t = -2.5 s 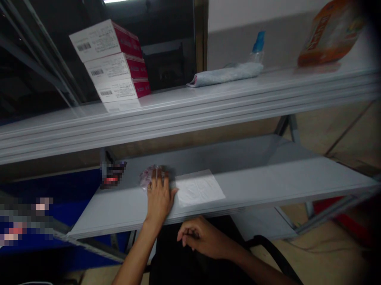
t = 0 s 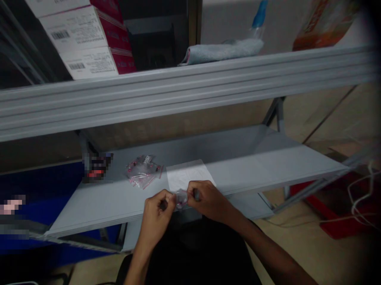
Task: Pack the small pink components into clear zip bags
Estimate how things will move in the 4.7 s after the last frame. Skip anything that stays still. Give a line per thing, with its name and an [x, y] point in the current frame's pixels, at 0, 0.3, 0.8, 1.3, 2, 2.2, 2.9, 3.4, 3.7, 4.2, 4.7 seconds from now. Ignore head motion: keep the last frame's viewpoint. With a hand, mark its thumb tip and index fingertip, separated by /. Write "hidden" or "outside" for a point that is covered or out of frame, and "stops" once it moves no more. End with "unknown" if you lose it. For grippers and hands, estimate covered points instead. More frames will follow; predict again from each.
small clear zip bag: [181, 199] [184, 194] [174, 172] [177, 172] [175, 171] [175, 171] [177, 165] [180, 167] [179, 167] [188, 152] [209, 154]
left hand: [176, 196]/[174, 208] [180, 196]/[180, 204] [171, 174]/[165, 167] [170, 171]/[167, 165] [167, 167]/[164, 163] [168, 168]/[165, 163] [175, 176]/[175, 170] [176, 178]/[180, 170] [176, 179]/[178, 168] [174, 179]/[178, 176] [174, 178]/[178, 178]
right hand: [190, 198]/[191, 200] [189, 190]/[192, 188] [185, 171]/[182, 172] [182, 183]/[180, 163] [181, 181]/[179, 169] [181, 182]/[179, 169] [183, 175]/[183, 164] [181, 179]/[180, 166] [180, 180]/[181, 171] [193, 159]/[191, 160] [210, 160]/[206, 161]

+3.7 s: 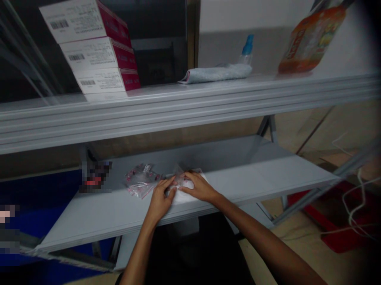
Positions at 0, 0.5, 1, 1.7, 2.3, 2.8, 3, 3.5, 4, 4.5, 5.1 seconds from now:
small clear zip bag: [180, 176] [188, 161] [208, 164] [213, 164] stops
small clear zip bag: hidden hidden hidden hidden hidden hidden hidden hidden [140, 188] [188, 203] [186, 219]
left hand: [176, 188]/[178, 177] [174, 188]/[178, 185] [174, 187]/[178, 187] [173, 188]/[178, 187] [173, 188]/[178, 187] [173, 189]/[178, 187] [175, 190]/[179, 184] [174, 191]/[180, 187] [145, 194]/[142, 185] [186, 218]/[191, 208] [188, 222]/[192, 233]
right hand: [180, 189]/[181, 180] [193, 169]/[191, 169] [209, 169]/[205, 170] [189, 179]/[188, 181] [186, 178]/[185, 183] [188, 183]/[187, 181] [185, 190]/[186, 177] [185, 180]/[183, 180] [179, 188]/[178, 196] [186, 204]/[189, 214] [183, 212]/[193, 225]

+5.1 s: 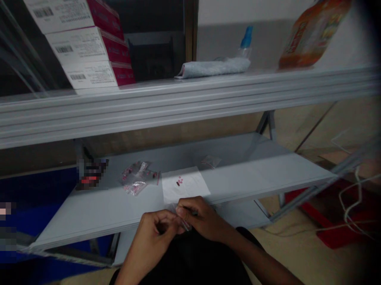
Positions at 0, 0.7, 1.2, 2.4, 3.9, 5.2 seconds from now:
small clear zip bag: [180, 218] [179, 221] [178, 206] [168, 180] [169, 179] [193, 154]
left hand: [182, 221]/[186, 232] [171, 220]/[170, 232] [164, 196]/[168, 197] [162, 179]/[158, 174] [166, 183]/[161, 171] [171, 187]/[172, 183]
right hand: [177, 211]/[187, 224] [186, 214]/[181, 210] [190, 202]/[185, 211] [176, 189]/[173, 174] [178, 189]/[177, 180] [195, 165]/[198, 156]

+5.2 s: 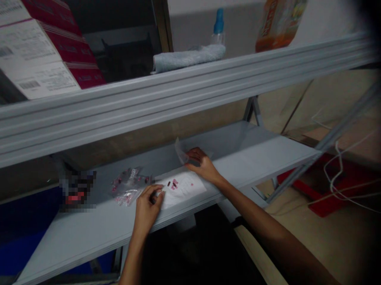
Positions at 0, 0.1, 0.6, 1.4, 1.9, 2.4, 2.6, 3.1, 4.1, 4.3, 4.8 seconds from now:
small clear zip bag: [183, 153] [192, 151] [193, 161] stops
small clear zip bag: hidden hidden [144, 185] [140, 193] [157, 195] [174, 223] [170, 228] [175, 220] [158, 191] stops
left hand: [164, 192]/[165, 187] [163, 192]/[165, 189] [140, 197]/[142, 190] [132, 199]/[136, 196] [151, 213]/[155, 202] [170, 235]/[171, 235] [170, 232]/[174, 242] [168, 229]/[170, 242] [149, 190]/[147, 190] [148, 187]/[147, 187] [149, 184]/[149, 183]
right hand: [186, 165]/[188, 155] [195, 163]/[195, 153] [191, 186]/[192, 190] [171, 185]/[167, 183] [165, 200]/[170, 208] [170, 227]/[172, 229] [171, 229]/[173, 240] [179, 216]/[174, 211] [171, 197]/[163, 181] [170, 196]/[162, 182] [171, 198]/[166, 183]

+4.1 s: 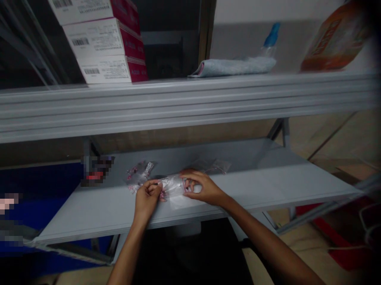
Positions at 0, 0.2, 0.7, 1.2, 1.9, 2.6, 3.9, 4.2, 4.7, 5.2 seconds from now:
small clear zip bag: [173, 187] [171, 186] [173, 184] [173, 182] [174, 179] [182, 166] [210, 167] [214, 168] stops
small clear zip bag: hidden hidden hidden hidden hidden hidden [137, 191] [134, 187] [188, 204] [206, 199]
small clear zip bag: hidden hidden hidden hidden hidden hidden hidden hidden [162, 204] [152, 198]
left hand: [165, 183]/[161, 183] [164, 180]/[162, 180] [165, 178]/[164, 177] [165, 175]/[166, 172] [166, 176]/[170, 179] [177, 192]/[181, 189] [160, 193]/[165, 188] [139, 192]/[139, 189] [185, 235]/[198, 227] [154, 207]/[155, 202]
right hand: [185, 196]/[180, 178] [183, 195]/[178, 180] [183, 196]/[180, 181] [183, 195]/[181, 183] [183, 192]/[183, 179] [187, 183]/[187, 169] [215, 174]/[212, 168] [213, 174]/[208, 172] [185, 213]/[182, 218] [206, 202]/[207, 212]

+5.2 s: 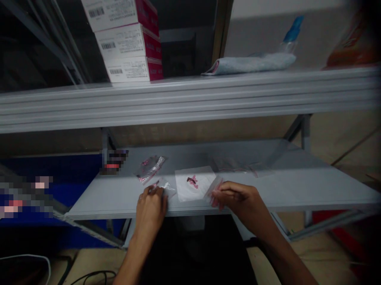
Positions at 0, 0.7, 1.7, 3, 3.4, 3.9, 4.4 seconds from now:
small clear zip bag: [214, 190] [198, 216] [195, 203] [180, 178] [183, 177] [183, 174] [204, 153]
left hand: [165, 197]/[165, 193] [195, 212]/[205, 222] [186, 213]/[188, 222] [179, 178]/[174, 173] [176, 172]/[176, 175] [176, 178]/[177, 180] [183, 175]/[182, 176]
right hand: [215, 193]/[215, 203] [198, 206]/[201, 219] [208, 208]/[211, 212] [190, 188]/[186, 172] [191, 187]/[187, 171] [193, 184]/[190, 169] [208, 165]/[211, 152]

